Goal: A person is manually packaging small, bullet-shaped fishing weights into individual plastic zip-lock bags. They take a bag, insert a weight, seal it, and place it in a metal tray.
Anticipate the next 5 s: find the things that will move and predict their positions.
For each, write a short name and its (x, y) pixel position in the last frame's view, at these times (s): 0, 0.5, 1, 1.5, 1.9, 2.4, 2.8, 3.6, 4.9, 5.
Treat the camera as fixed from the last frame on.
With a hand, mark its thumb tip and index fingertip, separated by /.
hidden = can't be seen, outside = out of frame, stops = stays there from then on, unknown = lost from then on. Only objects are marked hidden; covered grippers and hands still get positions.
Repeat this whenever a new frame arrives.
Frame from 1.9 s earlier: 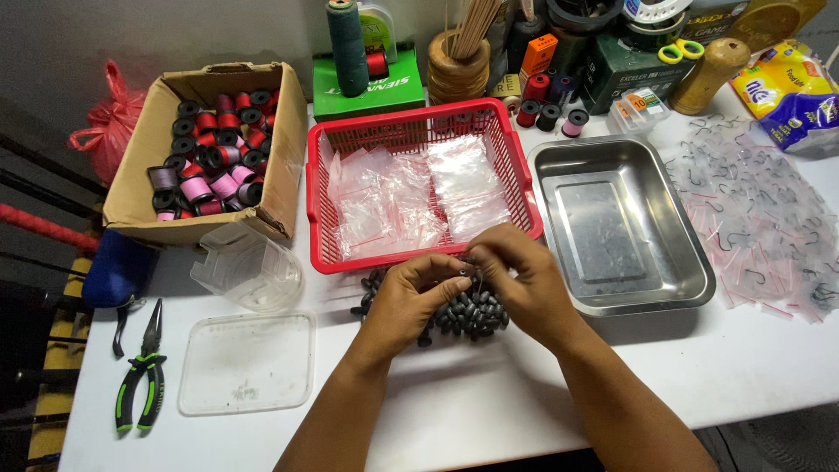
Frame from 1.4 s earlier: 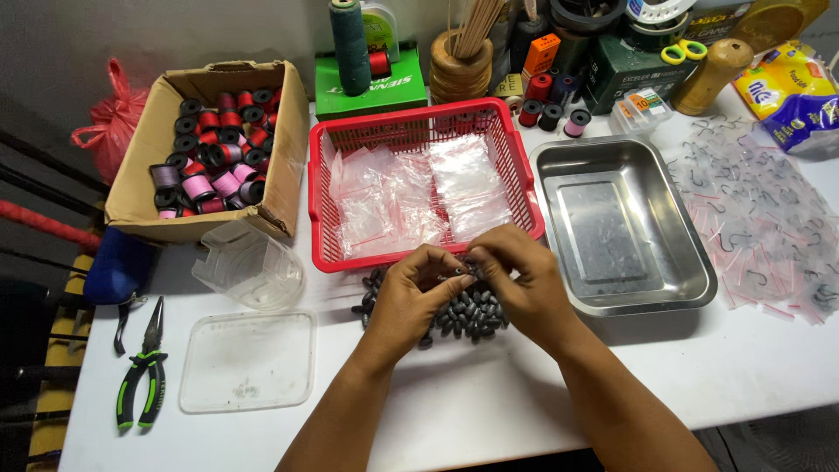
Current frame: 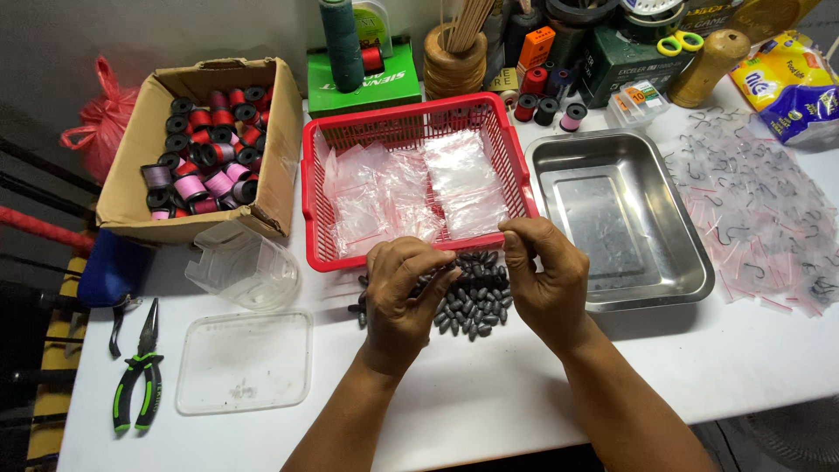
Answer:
left hand: (457, 272)/(452, 255) (460, 272)/(456, 257) (457, 269)/(448, 256) (445, 260)/(436, 249) (457, 264)/(457, 249) (456, 264)/(452, 250) (457, 264)/(452, 252) (460, 269)/(458, 257) (465, 268)/(467, 251) (464, 268)/(469, 250)
right hand: (512, 229)/(500, 228) (509, 231)/(497, 229) (511, 230)/(499, 227) (515, 225)/(503, 223) (518, 231)/(508, 225) (499, 262)/(491, 253) (485, 275)/(474, 266) (479, 281)/(467, 271) (474, 244)/(465, 239) (483, 239)/(472, 236)

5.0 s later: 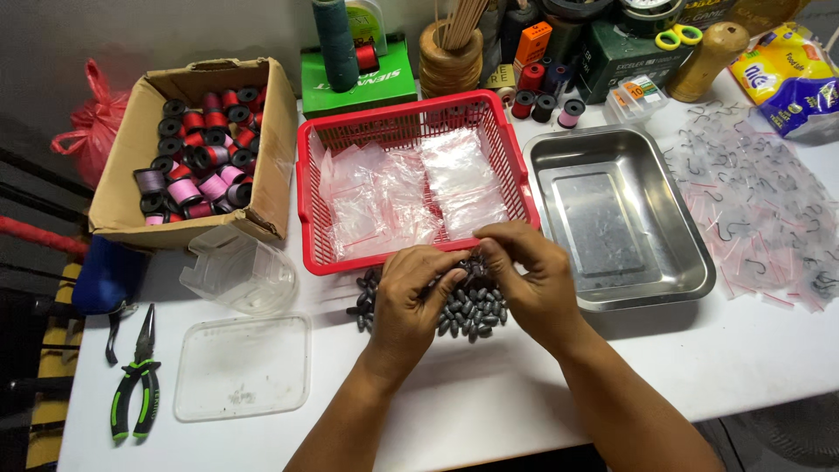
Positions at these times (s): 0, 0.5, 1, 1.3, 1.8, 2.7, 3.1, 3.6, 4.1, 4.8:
dark grey bullet-shaped fishing weight: (463, 265) (466, 268) (465, 267) (457, 267) (460, 266) (450, 260) (451, 263) (452, 263) (405, 249) (407, 250)
left hand: (463, 269)/(468, 251) (465, 270)/(472, 255) (464, 273)/(459, 259) (461, 272)/(448, 264) (464, 271)/(453, 261) (449, 265)/(450, 249) (453, 269)/(451, 252) (455, 270)/(451, 255) (407, 251)/(396, 244) (410, 252)/(400, 245)
right hand: (482, 240)/(471, 237) (479, 243)/(469, 247) (475, 246)/(467, 248) (480, 247)/(469, 247) (476, 245)/(467, 245) (579, 209)/(561, 212) (560, 220)/(551, 217) (558, 220)/(546, 219) (529, 205)/(523, 210) (506, 219)/(515, 221)

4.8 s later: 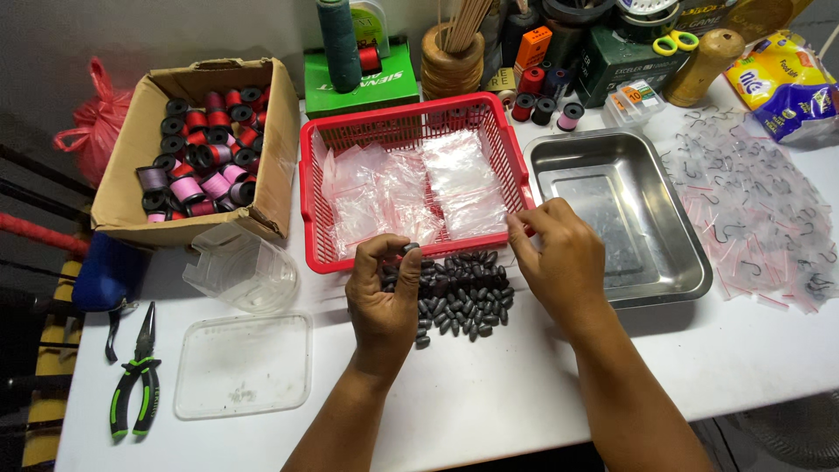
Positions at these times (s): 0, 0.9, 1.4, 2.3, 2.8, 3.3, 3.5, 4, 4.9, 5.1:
dark grey bullet-shaped fishing weight: (412, 248) (467, 267) (447, 256) (459, 266) (416, 246) (414, 243) (420, 244) (418, 244) (427, 263) (402, 247)
small clear zip-lock bag with red seal: hidden hidden hidden hidden hidden hidden (325, 135) (418, 220) (459, 254) (492, 226)
left hand: (415, 250)/(404, 243) (469, 272)/(469, 256) (448, 260)/(442, 249) (465, 270)/(460, 256) (421, 247)/(416, 235) (418, 247)/(413, 238) (423, 252)/(420, 239) (421, 251)/(425, 240) (428, 268)/(433, 258) (405, 250)/(407, 242)
right hand: (508, 219)/(517, 221) (539, 205)/(542, 228) (536, 213)/(549, 239) (496, 160)/(499, 167) (373, 147)/(366, 127) (328, 145)/(314, 142) (331, 113)/(337, 102) (442, 215)/(438, 215) (488, 241)/(477, 227) (493, 211)/(488, 201)

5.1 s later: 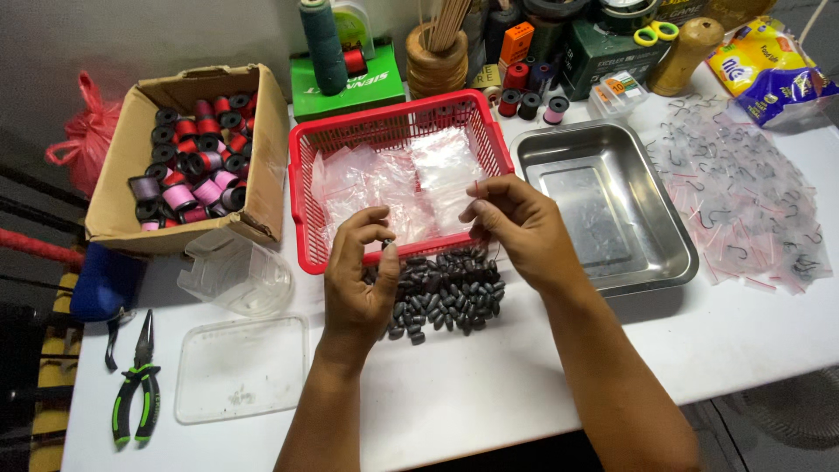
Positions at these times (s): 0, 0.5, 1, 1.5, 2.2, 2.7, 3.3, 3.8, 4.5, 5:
dark grey bullet-shaped fishing weight: (388, 244) (440, 267) (433, 261) (416, 254) (381, 239) (386, 240) (384, 242) (389, 241) (394, 244) hidden
small clear zip-lock bag with red seal: (477, 220) (493, 220) (464, 242) (446, 241) (474, 214) (453, 232) (476, 216) (481, 215) (484, 217) (575, 156)
left hand: (391, 246)/(393, 239) (445, 267)/(445, 259) (438, 265)/(444, 253) (418, 258)/(422, 243) (387, 243)/(383, 231) (389, 243)/(387, 231) (388, 244)/(385, 230) (390, 245)/(387, 231) (397, 248)/(392, 233) (503, 287)/(511, 267)
right hand: (477, 205)/(472, 196) (499, 197)/(502, 238) (548, 189)/(503, 211) (465, 239)/(451, 240) (485, 223)/(452, 218) (486, 217)/(451, 230) (471, 234)/(449, 222) (492, 220)/(454, 217) (496, 214)/(454, 206) (597, 224)/(572, 140)

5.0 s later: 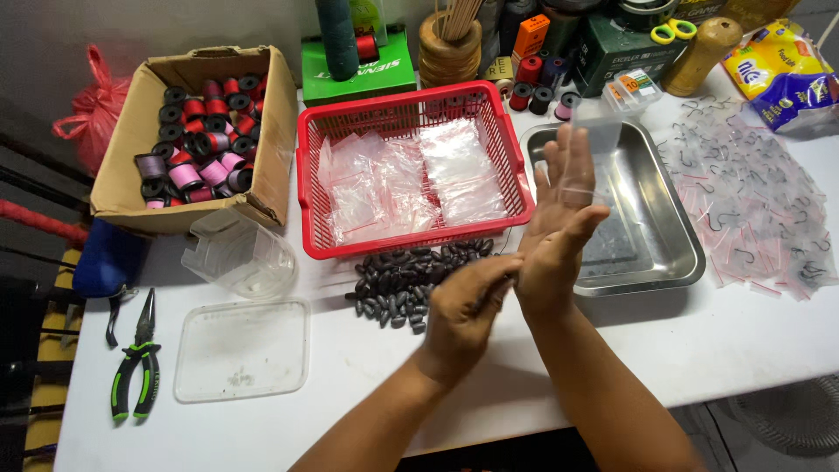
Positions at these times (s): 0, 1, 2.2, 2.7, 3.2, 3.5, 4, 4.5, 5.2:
dark grey bullet-shaped fishing weight: hidden hidden hidden hidden hidden hidden (491, 178) (462, 175) hidden
small clear zip-lock bag with red seal: (589, 148) (422, 264) (458, 286) (464, 304) (425, 265) (435, 235) (442, 236) (445, 233) (443, 229)
left hand: (509, 278)/(518, 258) (341, 321)/(291, 206) (462, 339)/(466, 240) (483, 320)/(479, 267) (454, 279)/(450, 238) (421, 203)/(476, 195) (408, 200)/(474, 209) (416, 205)/(472, 201) (413, 205)/(472, 206)
right hand: (609, 216)/(586, 132) (399, 351)/(411, 243) (494, 336)/(473, 328) (496, 341)/(489, 335) (535, 286)/(488, 243) (577, 237)/(564, 192) (499, 193)/(493, 171) (467, 185)/(461, 176) (443, 209)/(438, 198)

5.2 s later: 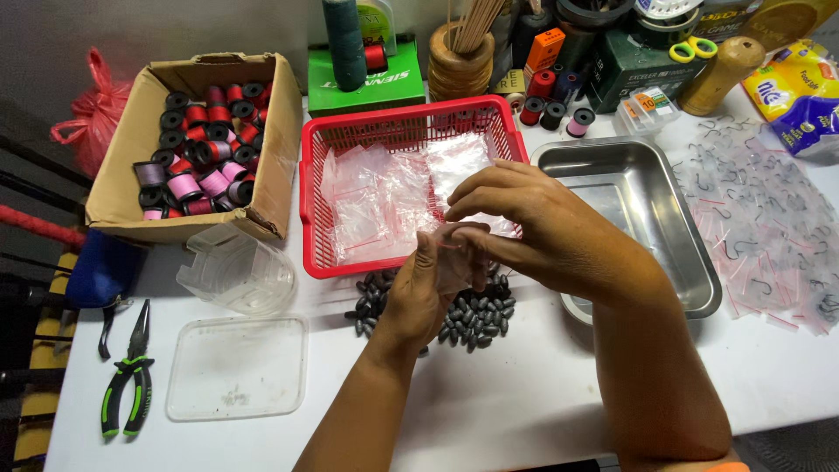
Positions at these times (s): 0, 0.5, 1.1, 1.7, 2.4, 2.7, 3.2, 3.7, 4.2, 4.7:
small clear zip-lock bag with red seal: (454, 260) (463, 249) (461, 206) (467, 212) (472, 222) (471, 224) (474, 228) (469, 232) stops
left hand: (423, 233)/(483, 234) (456, 249)/(486, 232) (446, 238)/(454, 225) (446, 231)/(450, 223) (455, 232)/(459, 223) (455, 231)/(461, 224) (456, 235)/(460, 227) (457, 232)/(459, 228) (454, 233)/(457, 228) (449, 228)/(456, 231)
right hand: (455, 242)/(449, 229) (472, 238)/(474, 232) (489, 211)/(486, 140) (477, 222)/(472, 217) (484, 226)/(480, 223) stops

